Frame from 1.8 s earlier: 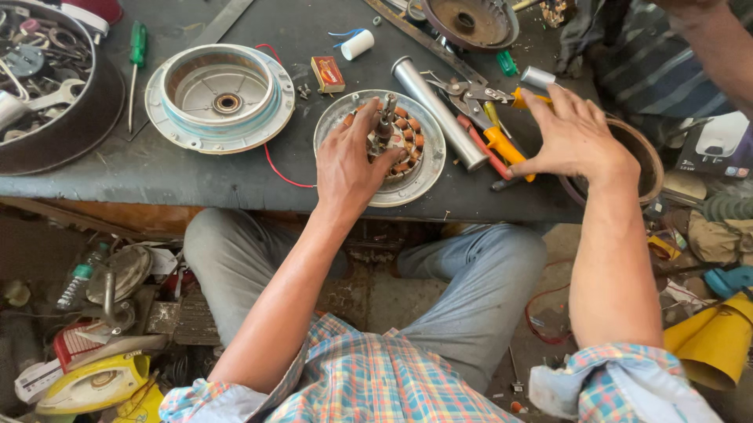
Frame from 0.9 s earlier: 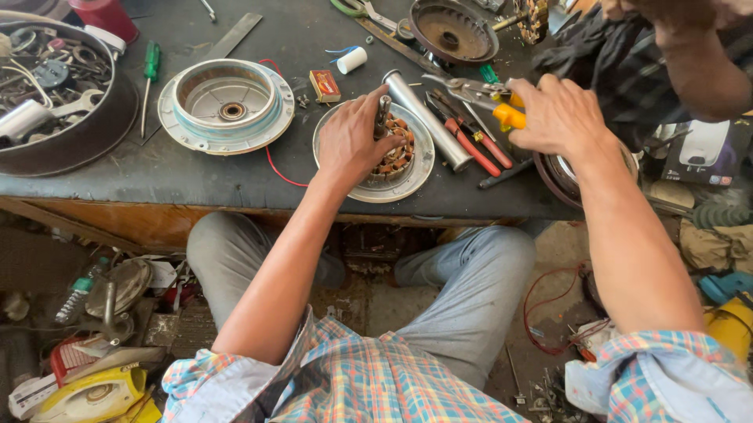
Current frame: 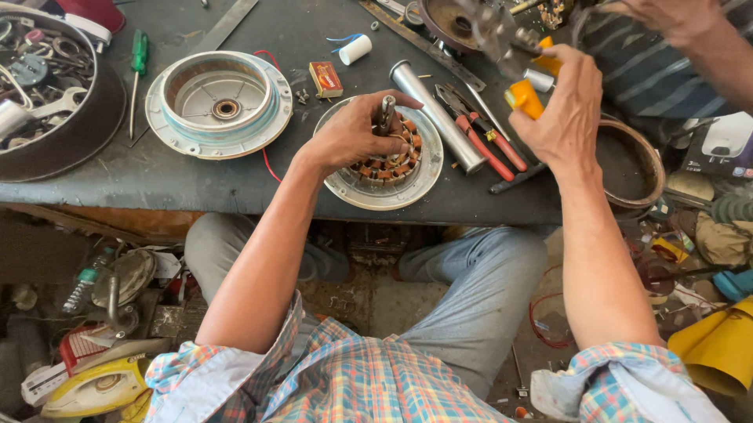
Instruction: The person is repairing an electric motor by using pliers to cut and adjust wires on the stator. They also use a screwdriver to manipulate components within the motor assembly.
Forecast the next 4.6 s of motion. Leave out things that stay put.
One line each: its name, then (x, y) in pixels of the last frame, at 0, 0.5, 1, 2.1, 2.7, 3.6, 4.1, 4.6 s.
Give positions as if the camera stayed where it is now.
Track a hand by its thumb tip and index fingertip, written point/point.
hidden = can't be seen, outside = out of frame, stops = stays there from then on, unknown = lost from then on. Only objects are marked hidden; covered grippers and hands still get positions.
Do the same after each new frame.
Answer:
yellow-handled metal snips: (525, 66) (511, 189) (494, 198) (489, 218) (499, 244) (488, 291) (493, 290) (492, 286)
left hand: (405, 154)/(420, 110) (411, 144)/(424, 104) (415, 145)/(425, 104) (409, 150)/(427, 97) (414, 59)/(430, 70) (429, 138)/(427, 110) (419, 119)/(419, 114) (388, 16)/outside
right hand: (521, 106)/(552, 52) (522, 228)/(528, 168) (504, 238)/(511, 180) (488, 256)/(495, 223) (497, 283)/(509, 251) (490, 331)/(496, 293) (495, 331)/(499, 291) (495, 326)/(498, 288)

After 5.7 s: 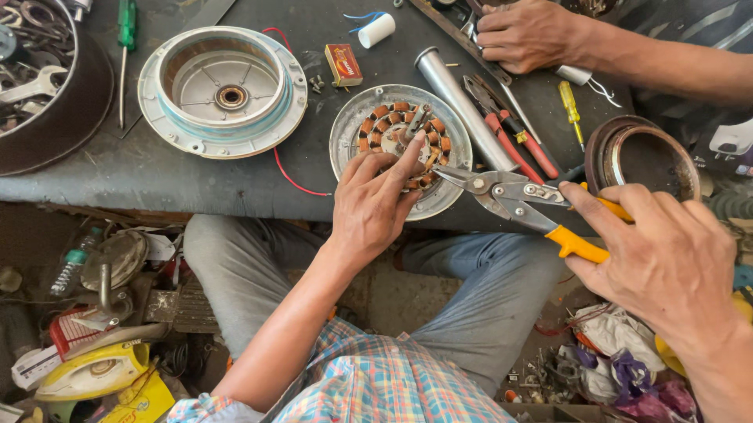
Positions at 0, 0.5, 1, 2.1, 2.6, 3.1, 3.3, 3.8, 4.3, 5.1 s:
yellow-handled metal snips: (544, 207) (542, 204) (538, 184) (561, 175) (539, 151) (527, 133) (524, 127) (507, 122) (537, 120) (559, 161)
left hand: (416, 194)/(416, 134) (417, 194)/(420, 135) (418, 193)/(420, 135) (415, 195)/(404, 128) (413, 192)/(400, 124) stops
right hand: (575, 261)/(570, 193) (580, 261)/(567, 185) (586, 236)/(562, 158) (611, 212)/(593, 137) (604, 164)/(561, 111) (592, 124)/(546, 93) (599, 118)/(538, 88) (566, 98)/(533, 82) (621, 122)/(572, 79) (558, 196)/(584, 140)

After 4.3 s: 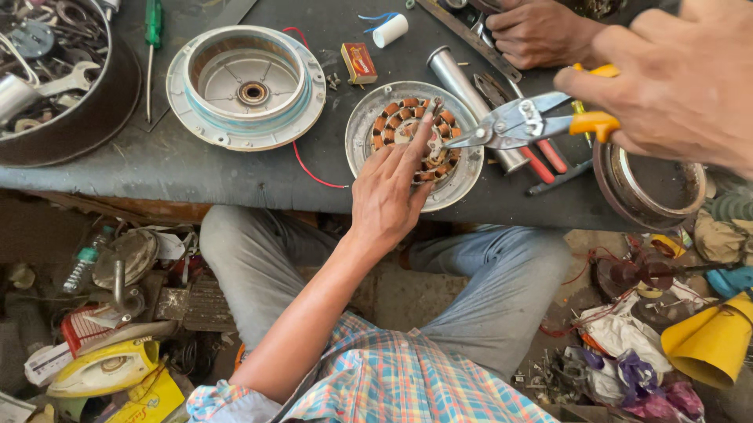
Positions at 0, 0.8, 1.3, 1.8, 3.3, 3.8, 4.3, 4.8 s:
yellow-handled metal snips: (548, 116) (564, 155) (562, 150) (554, 129) (551, 132) (541, 110) stops
left hand: (427, 189)/(424, 117) (423, 186)/(424, 118) (428, 184)/(432, 133) (429, 183)/(434, 133) (421, 185)/(425, 139) (425, 190)/(427, 148) (426, 190)/(416, 129) (428, 190)/(416, 129)
right hand: (625, 118)/(579, 79) (564, 191)/(589, 138) (617, 166)/(579, 118) (609, 109)/(567, 93) (542, 173)/(575, 118) (450, 173)/(447, 150) (428, 164)/(431, 148) (429, 158)/(432, 151)

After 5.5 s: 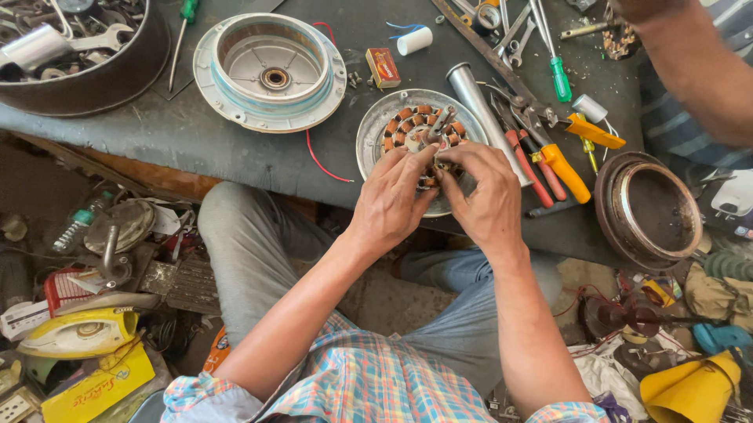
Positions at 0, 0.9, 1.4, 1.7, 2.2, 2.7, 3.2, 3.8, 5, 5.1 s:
left hand: (435, 193)/(434, 141) (432, 195)/(433, 141) (435, 197)/(436, 142) (438, 196)/(441, 142) (437, 193)/(445, 139) (441, 168)/(437, 117) (438, 156)/(441, 101) (436, 158)/(439, 99) (435, 160)/(434, 90) (432, 159)/(431, 89)
right hand: (441, 171)/(445, 154) (440, 181)/(443, 163) (451, 163)/(456, 160) (459, 163)/(459, 160) (457, 158)/(460, 156) (460, 167)/(455, 152) (455, 182)/(455, 165) (446, 182)/(455, 162) (503, 144)/(506, 133) (543, 142)/(543, 132)

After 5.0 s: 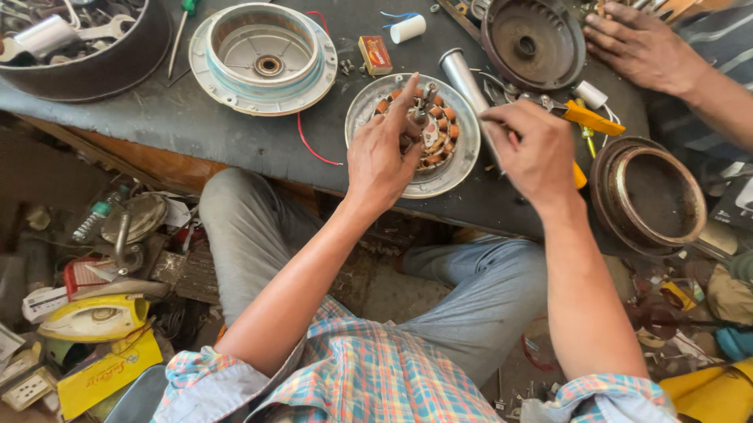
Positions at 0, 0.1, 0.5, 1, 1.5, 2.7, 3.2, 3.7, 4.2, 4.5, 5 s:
yellow-handled metal snips: (558, 115) (558, 115) (558, 115) (558, 115) (558, 115) (549, 129) (567, 118) (553, 209) (548, 188) (548, 176) (546, 174)
left hand: (418, 146)/(410, 73) (414, 145)/(407, 73) (413, 147)/(408, 74) (413, 147)/(411, 79) (412, 148)/(410, 80) (415, 151)/(421, 84) stops
right hand: (485, 128)/(487, 116) (526, 126)/(525, 115) (528, 183)/(552, 103) (545, 162)/(548, 136) (427, 419)/(415, 402) (550, 185)/(559, 99) (580, 159)/(581, 97) (581, 245)/(552, 191) (578, 217)/(551, 173) (584, 205)/(555, 167) (577, 203)/(546, 159)

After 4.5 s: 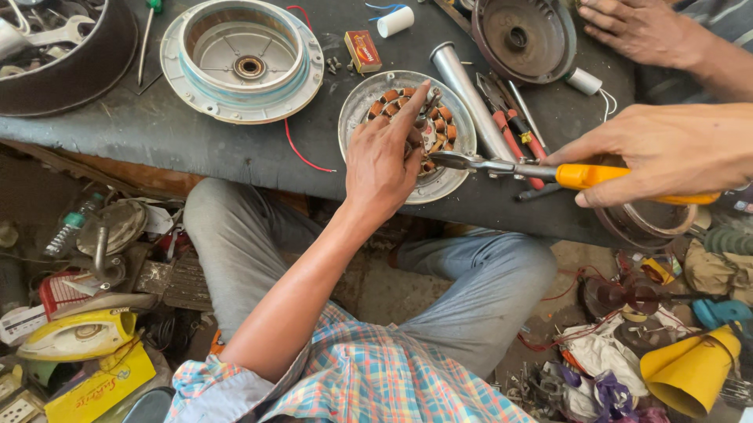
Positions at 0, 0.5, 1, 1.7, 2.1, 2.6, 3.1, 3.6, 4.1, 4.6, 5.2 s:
yellow-handled metal snips: (548, 173) (546, 170) (545, 188) (562, 202) (557, 190) (548, 175) (544, 176) (548, 167) (547, 158) (546, 149) (518, 122)
left hand: (415, 149)/(422, 80) (415, 153)/(421, 82) (412, 153)/(418, 82) (413, 158)/(415, 87) (421, 166)/(413, 99) (421, 182)/(421, 122) (425, 175)/(432, 140) (427, 174)/(428, 157) stops
right hand: (587, 202)/(555, 163) (580, 200)/(546, 154) (564, 221)/(539, 172) (566, 243)/(575, 182) (581, 232)/(566, 161) (582, 219)/(552, 151) (582, 226)/(549, 155) (591, 219)/(555, 146) (605, 202)/(552, 134) (609, 185)/(549, 125) (574, 143)/(514, 105)

